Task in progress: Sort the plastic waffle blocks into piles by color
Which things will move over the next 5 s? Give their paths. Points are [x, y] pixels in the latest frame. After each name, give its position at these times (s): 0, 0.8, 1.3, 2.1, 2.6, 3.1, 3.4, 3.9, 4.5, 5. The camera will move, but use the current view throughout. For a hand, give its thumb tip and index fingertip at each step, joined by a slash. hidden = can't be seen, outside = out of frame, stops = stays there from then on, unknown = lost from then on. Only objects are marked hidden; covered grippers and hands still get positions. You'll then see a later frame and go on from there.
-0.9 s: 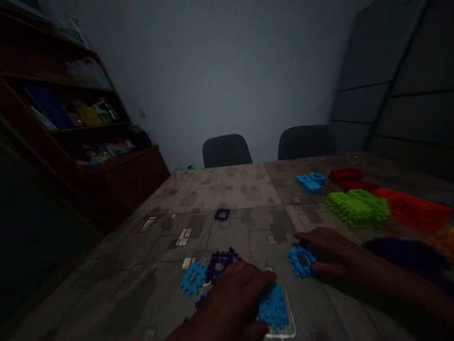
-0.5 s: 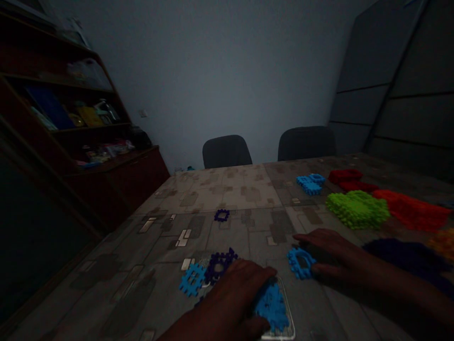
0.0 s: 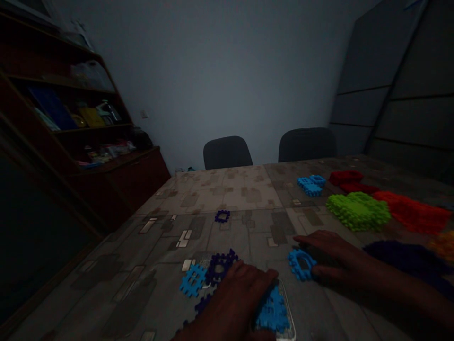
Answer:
light blue lattice waffle block: [194, 280] [194, 280] [197, 280] [265, 306] [273, 306] stops
left hand: outside/[279, 277] [265, 336]/[269, 269] [179, 300]/[206, 266] [257, 340]/[277, 273] outside/[278, 276] [258, 334]/[288, 276] [264, 340]/[288, 283] [262, 339]/[275, 270] outside/[277, 278] [268, 340]/[277, 274]
right hand: [312, 270]/[295, 241] [314, 275]/[296, 242] [313, 269]/[297, 241] [316, 268]/[298, 238] [315, 269]/[296, 238] [316, 269]/[298, 239] [315, 269]/[296, 239] [316, 269]/[297, 238] [326, 289]/[293, 239] [319, 287]/[291, 238]

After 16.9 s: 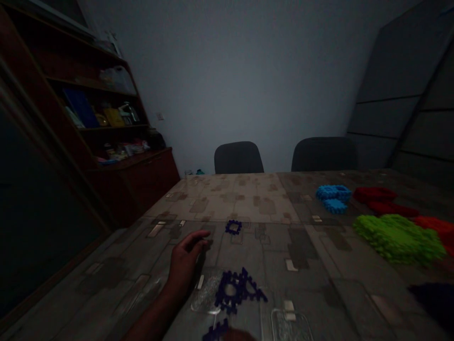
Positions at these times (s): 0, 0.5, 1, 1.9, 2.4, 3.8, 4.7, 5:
purple window waffle block: hidden hidden [295, 302] [298, 306] outside [322, 298] stops
purple window waffle block: hidden hidden [275, 321] [277, 324] [277, 323] [274, 311] [274, 331] outside
left hand: [206, 240]/[207, 236] [220, 246]/[225, 238] [241, 229]/[240, 217] [266, 315]/[280, 301] [265, 307]/[280, 302] [277, 338]/[284, 322] outside/[287, 306] outside/[296, 334]

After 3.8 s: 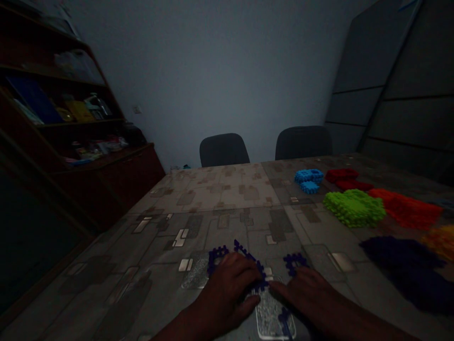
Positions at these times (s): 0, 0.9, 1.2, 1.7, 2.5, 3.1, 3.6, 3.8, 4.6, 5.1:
purple round-hole waffle block: [219, 260] [219, 260] [219, 260] [222, 261] [231, 262] hidden hidden hidden hidden hidden
purple window waffle block: [256, 278] [256, 294] [258, 306] stops
purple arch waffle block: [287, 319] [303, 312] [302, 310] [302, 308] [303, 294] [294, 305] stops
left hand: [258, 299]/[264, 285] [249, 312]/[266, 272] [246, 318]/[273, 291] [219, 240]/[226, 230] [221, 279]/[240, 238] [265, 273]/[284, 266] [273, 325]/[270, 284] [295, 340]/[280, 286] [231, 270]/[243, 260] [207, 275]/[219, 239]
right hand: [301, 317]/[266, 286] [326, 337]/[286, 278] [327, 336]/[285, 274] [327, 334]/[285, 271] [318, 312]/[291, 257] [327, 282]/[301, 232] [316, 305]/[288, 252] [320, 288]/[293, 238] [323, 319]/[277, 265] [318, 325]/[274, 268]

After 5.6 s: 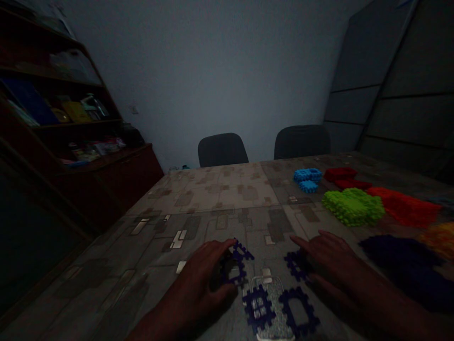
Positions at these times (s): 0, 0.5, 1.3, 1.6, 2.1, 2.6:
left hand: [227, 286]/[234, 244] outside/[297, 271] [243, 326]/[254, 275] [234, 310]/[240, 262] [217, 264]/[222, 244] [245, 322]/[250, 272]
right hand: [314, 274]/[292, 242] [318, 261]/[296, 236] [312, 277]/[289, 242] [312, 274]/[291, 236] [283, 320]/[250, 261] [312, 309]/[285, 253]

